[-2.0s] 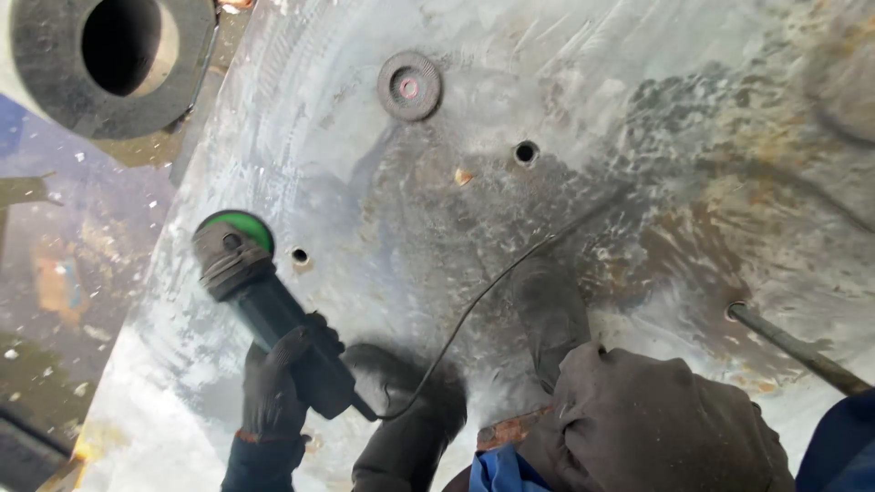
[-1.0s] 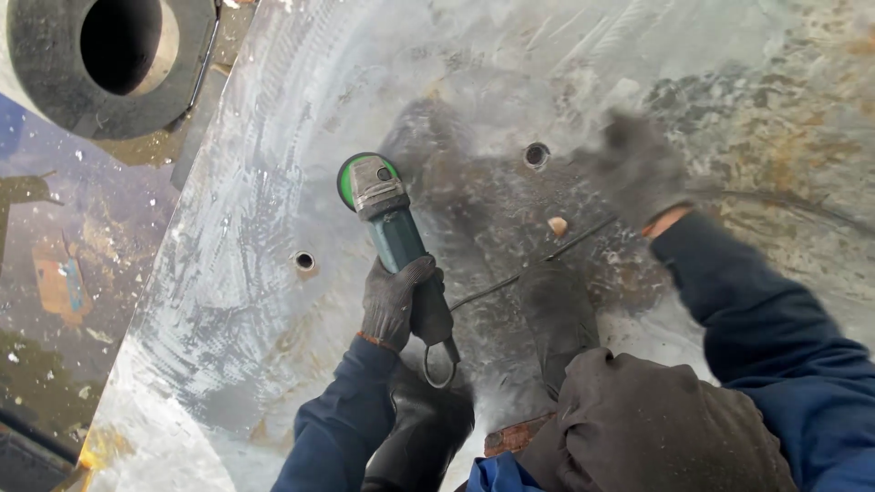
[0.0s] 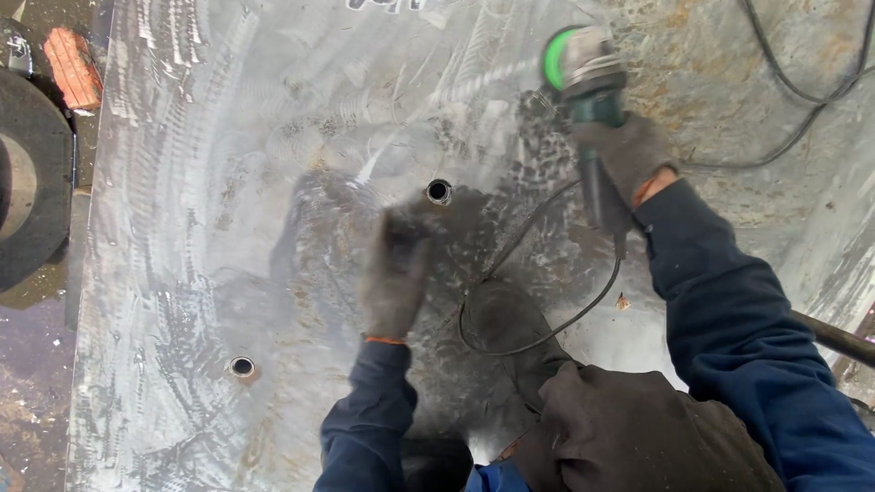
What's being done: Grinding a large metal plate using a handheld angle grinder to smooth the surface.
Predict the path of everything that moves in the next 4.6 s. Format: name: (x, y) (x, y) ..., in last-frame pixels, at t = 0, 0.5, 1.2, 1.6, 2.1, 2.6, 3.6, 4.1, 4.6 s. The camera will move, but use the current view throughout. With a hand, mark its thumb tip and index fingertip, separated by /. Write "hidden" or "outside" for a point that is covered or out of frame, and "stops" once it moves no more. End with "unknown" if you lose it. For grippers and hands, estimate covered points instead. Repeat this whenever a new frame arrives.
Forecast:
corded angle grinder with green disc: (596, 104) (434, 148) (478, 116) (570, 71) (391, 151) (634, 41) (455, 81) (646, 9) (445, 44)
left hand: (429, 240)/(404, 215) (373, 266)/(308, 252) (355, 283)/(303, 268) (355, 291)/(301, 278) (356, 298)/(302, 282) stops
right hand: (578, 136)/(589, 133) (431, 181)/(461, 153) (466, 150)/(492, 135) (551, 100)/(563, 99) (399, 188)/(422, 144) (601, 67)/(622, 70) (449, 117)/(476, 98) (612, 25)/(625, 29) (441, 84)/(470, 59)

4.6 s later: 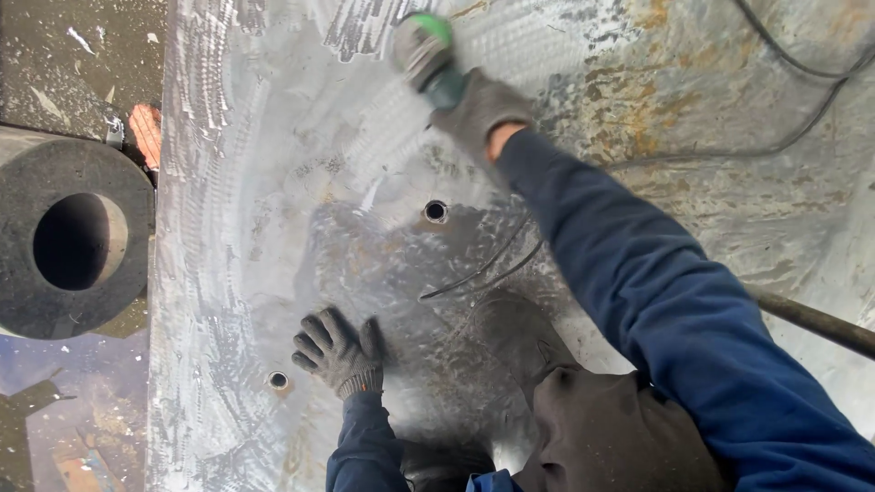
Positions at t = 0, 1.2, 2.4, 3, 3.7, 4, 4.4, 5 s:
corded angle grinder with green disc: (443, 85) (501, 43) (545, 46) (533, 43) (514, 49) (501, 43) (516, 80) (589, 12)
right hand: (440, 122)/(469, 95) (484, 74)/(513, 56) (531, 65)/(563, 50) (519, 66)/(549, 47) (510, 68)/(553, 31) (492, 85)/(526, 37) (482, 61)/(515, 15) outside

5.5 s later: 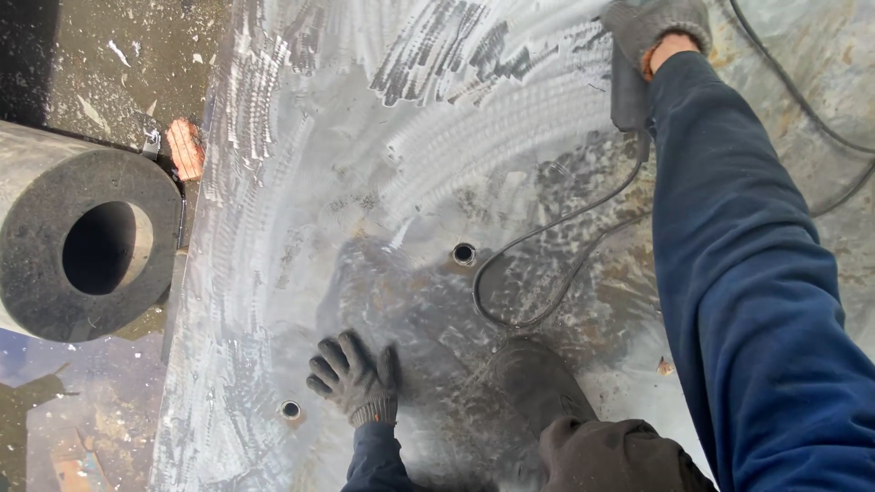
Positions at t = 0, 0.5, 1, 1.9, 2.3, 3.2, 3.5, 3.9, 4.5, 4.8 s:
corded angle grinder with green disc: (628, 75) (584, 19) (453, 144) (358, 270) (475, 135) (349, 323) (363, 291) (356, 308) (378, 250) (326, 381)
left hand: (391, 344)/(342, 330) (389, 343)/(339, 330) (386, 349)/(336, 333) (316, 424)/(285, 393) unknown
right hand: (555, 31)/(589, 10) (564, 50)/(601, 24) (467, 174)/(492, 148) (379, 278)/(378, 250) (456, 175)/(490, 150) (361, 355)/(373, 297) (367, 328)/(381, 279) (362, 341)/(377, 292) (378, 285)/(402, 248) (342, 397)/(337, 340)

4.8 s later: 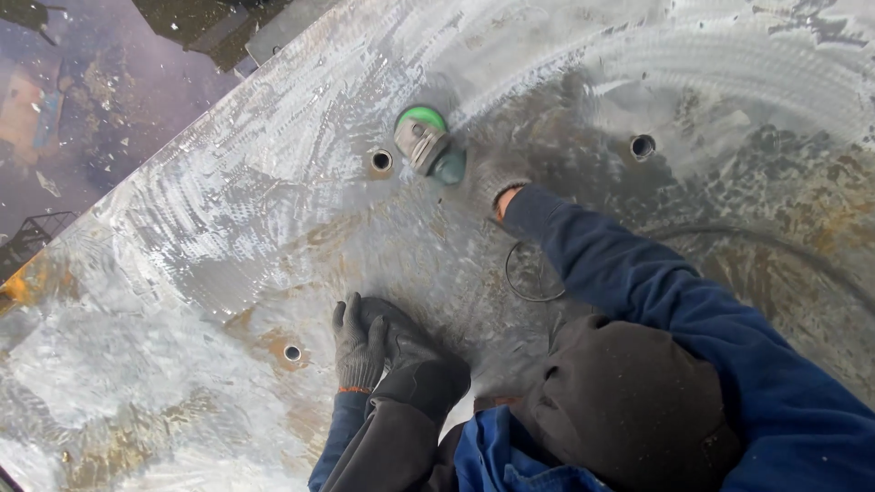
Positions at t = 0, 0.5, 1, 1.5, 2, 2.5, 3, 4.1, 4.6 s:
corded angle grinder with green disc: (444, 161) (581, 77) (646, 37) (443, 137) (688, 32) (634, 49) (526, 77) (607, 22) (459, 99)
right hand: (453, 181)/(478, 138) (561, 106)/(601, 93) (606, 66)/(641, 60) (451, 162)/(474, 126) (645, 42)/(679, 36) (615, 72)/(650, 64) (527, 104)/(564, 78) (585, 47)/(618, 34) (467, 121)/(496, 90)

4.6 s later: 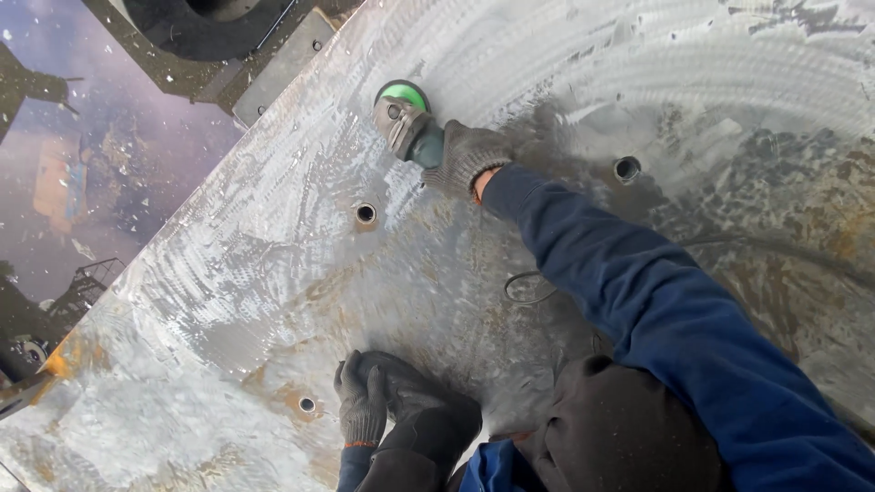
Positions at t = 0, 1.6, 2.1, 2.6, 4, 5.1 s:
corded angle grinder with green disc: (425, 144) (429, 111) (621, 8) (697, 46) outside outside
left hand: (378, 370)/(353, 352) (387, 366)/(362, 353) (414, 284)/(385, 236) (484, 252)/(480, 188) (526, 192)/(482, 134) (512, 172)/(475, 134)
right hand: (436, 165)/(464, 128) (439, 140)/(470, 100) (589, 34)/(633, 13) outside (570, 13)/outside (530, 21)/outside

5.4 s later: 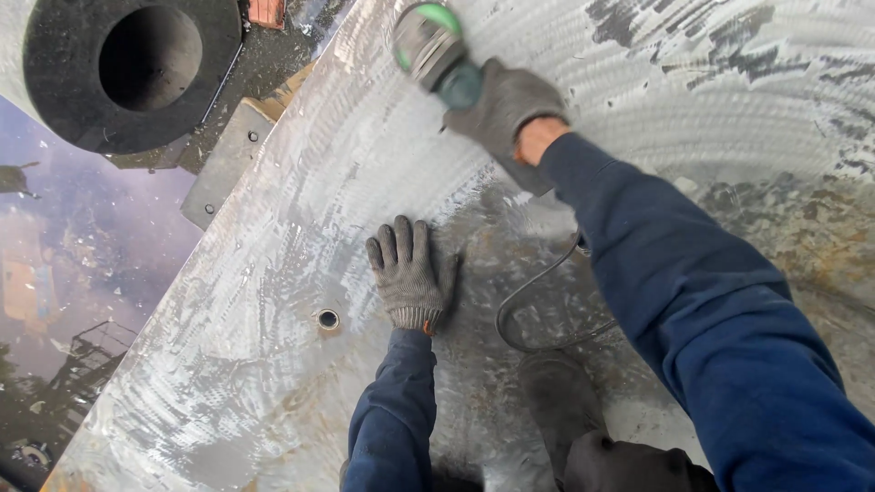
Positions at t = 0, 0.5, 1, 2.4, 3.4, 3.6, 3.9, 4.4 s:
corded angle grinder with green disc: (457, 82) (457, 129) (620, 24) (702, 41) (636, 95) (638, 95) (606, 118) (609, 147)
left hand: (453, 253)/(417, 221) (451, 262)/(417, 231) (441, 283)/(412, 253) stops
right hand: (458, 119)/(495, 83) (456, 166)/(494, 129) (581, 58)/(617, 30) (658, 73)/(691, 69) (617, 127)/(673, 86) (621, 119)/(677, 83) (595, 142)/(649, 100) (592, 181)/(636, 161)

